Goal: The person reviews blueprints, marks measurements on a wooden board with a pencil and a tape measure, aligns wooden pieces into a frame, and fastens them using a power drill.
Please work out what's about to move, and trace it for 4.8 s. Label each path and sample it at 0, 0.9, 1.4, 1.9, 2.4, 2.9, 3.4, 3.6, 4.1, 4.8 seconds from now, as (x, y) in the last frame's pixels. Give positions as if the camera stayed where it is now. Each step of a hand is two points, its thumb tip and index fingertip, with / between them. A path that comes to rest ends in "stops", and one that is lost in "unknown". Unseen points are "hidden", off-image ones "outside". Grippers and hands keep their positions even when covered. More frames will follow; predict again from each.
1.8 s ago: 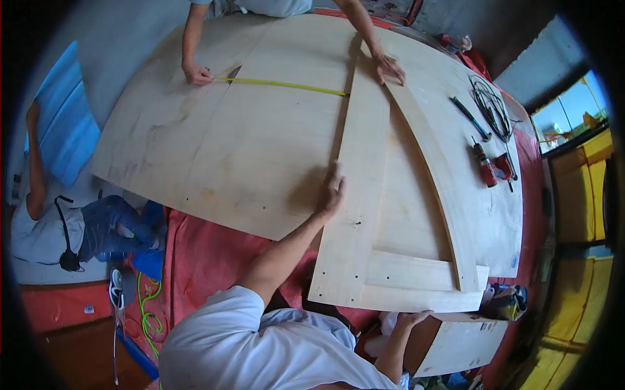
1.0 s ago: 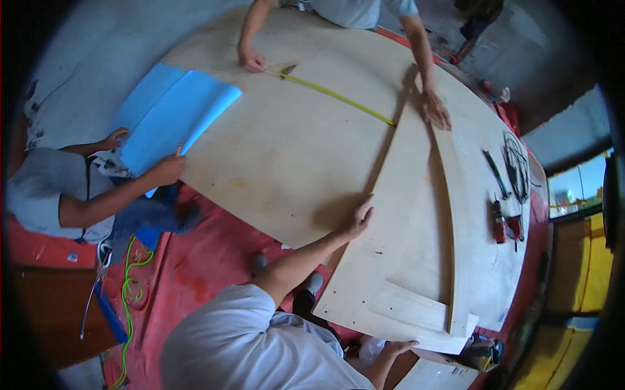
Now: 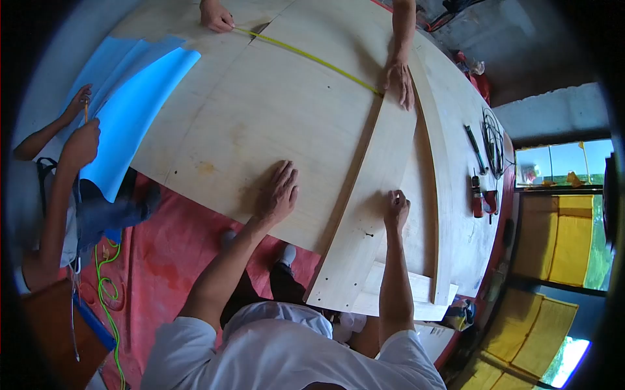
triangular wooden frame: (379, 190) (379, 190) (368, 190) (368, 184) (378, 185) (377, 183) (372, 184) (372, 183) (374, 190) (378, 191)
left hand: (298, 188)/(295, 170) (299, 189)/(298, 173) (302, 188)/(304, 173) (314, 203)/(316, 186) (358, 220)/(367, 204) (357, 219)/(366, 203) (334, 210)/(335, 191) (341, 203)/(341, 183) (373, 164)/(367, 143) (380, 159)/(374, 137)
right hand: (388, 194)/(392, 195) (410, 296)/(415, 294) (371, 312)/(371, 292) (356, 300)/(359, 290) (380, 327)/(373, 311) (387, 307)/(379, 290) (384, 321)/(377, 306) (385, 320)/(379, 303) (392, 321)/(388, 302) (393, 323)/(387, 304)

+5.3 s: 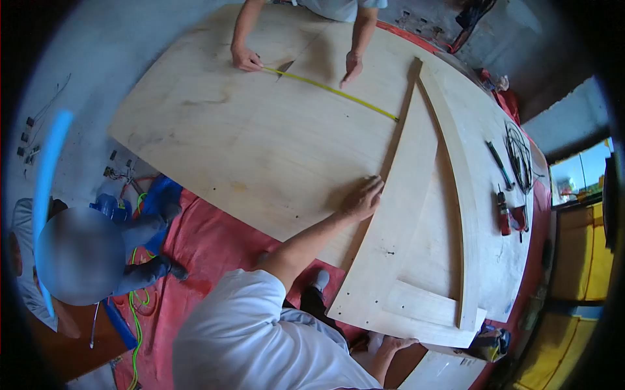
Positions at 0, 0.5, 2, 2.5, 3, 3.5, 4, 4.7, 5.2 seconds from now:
left hand: (379, 194)/(379, 181) (381, 197)/(383, 184) (354, 285)/(354, 278) (354, 284)/(355, 276) (355, 284)/(355, 280) (357, 280)/(353, 283) (356, 281)/(356, 277) stops
right hand: (421, 342)/(413, 320) (419, 339)/(413, 327) (421, 198)/(428, 192) (420, 199)/(425, 193) (421, 200)/(425, 193) (427, 199)/(427, 193) (405, 190)/(407, 185) (346, 190)/(356, 202) (350, 186)/(360, 199)

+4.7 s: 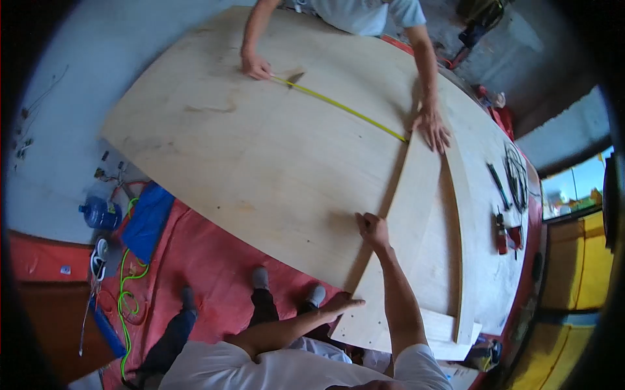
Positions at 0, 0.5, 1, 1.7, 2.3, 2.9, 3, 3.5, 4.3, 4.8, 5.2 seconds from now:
right hand: (357, 214)/(366, 226) (362, 210)/(371, 224) (415, 218)/(411, 219) (438, 228)/(433, 222) (437, 228)/(432, 222) (436, 228)/(432, 222) (439, 229)/(434, 222) (452, 236)/(441, 237) (447, 232)/(438, 234) stops

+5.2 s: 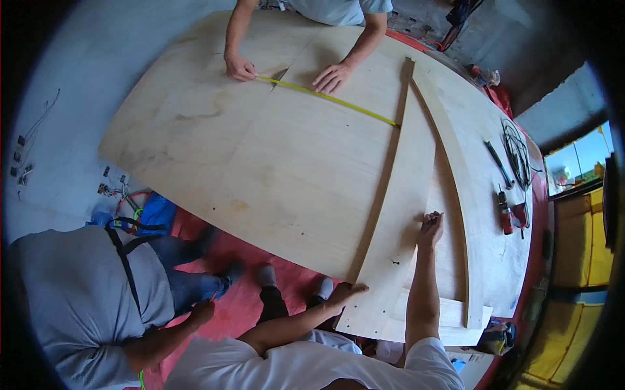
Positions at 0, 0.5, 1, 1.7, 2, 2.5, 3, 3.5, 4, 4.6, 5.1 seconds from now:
right hand: (444, 213)/(435, 215) (444, 213)/(435, 214) (455, 215)/(444, 220) (451, 207)/(442, 218) (452, 202)/(444, 214) (452, 202)/(443, 215) (447, 200)/(451, 195) (416, 199)/(438, 185) (416, 192)/(436, 177) (424, 189)/(444, 177) (419, 186)/(439, 174)

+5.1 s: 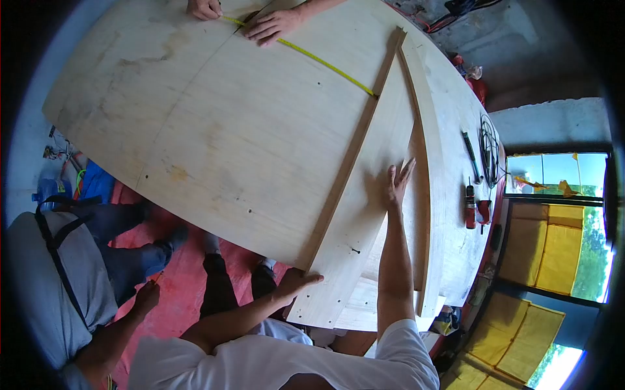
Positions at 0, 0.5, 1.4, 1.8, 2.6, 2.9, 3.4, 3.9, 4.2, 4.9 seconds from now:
triangular wooden frame: (371, 195) (367, 197) (362, 208) (362, 207) (365, 205) (363, 199) (359, 196) (351, 200) (353, 205) (360, 197)
left hand: (321, 279)/(318, 273) (322, 278)/(318, 275) (381, 205)/(393, 194) (383, 205)/(391, 194) (385, 196)/(396, 186) (364, 108)/(370, 101) (376, 94)/(376, 90) (376, 106)/(384, 95) (348, 239)/(358, 218) (352, 234)/(363, 218)
right hand: (392, 167)/(415, 158) (380, 240)/(406, 227) (335, 318)/(330, 309) (336, 319)/(331, 311) (335, 320)/(330, 310) (335, 320)/(330, 310) (336, 319)/(328, 309) (329, 319)/(323, 313) (328, 315)/(327, 315) (365, 328)/(362, 313)

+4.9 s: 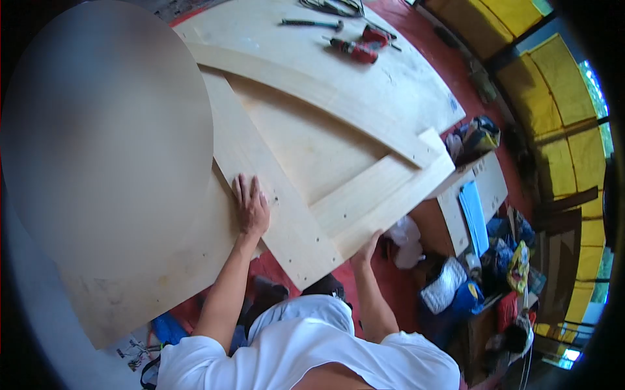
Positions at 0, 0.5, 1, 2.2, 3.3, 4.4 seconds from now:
red cordless drill: (362, 46) (362, 46) (364, 48) (173, 160) (358, 211) (168, 154)
right hand: (383, 230)/(372, 219) (384, 64)/(376, 50) (368, 49)/(358, 42) (164, 171)/(169, 163) (354, 222)/(355, 214) (156, 155)/(160, 154)

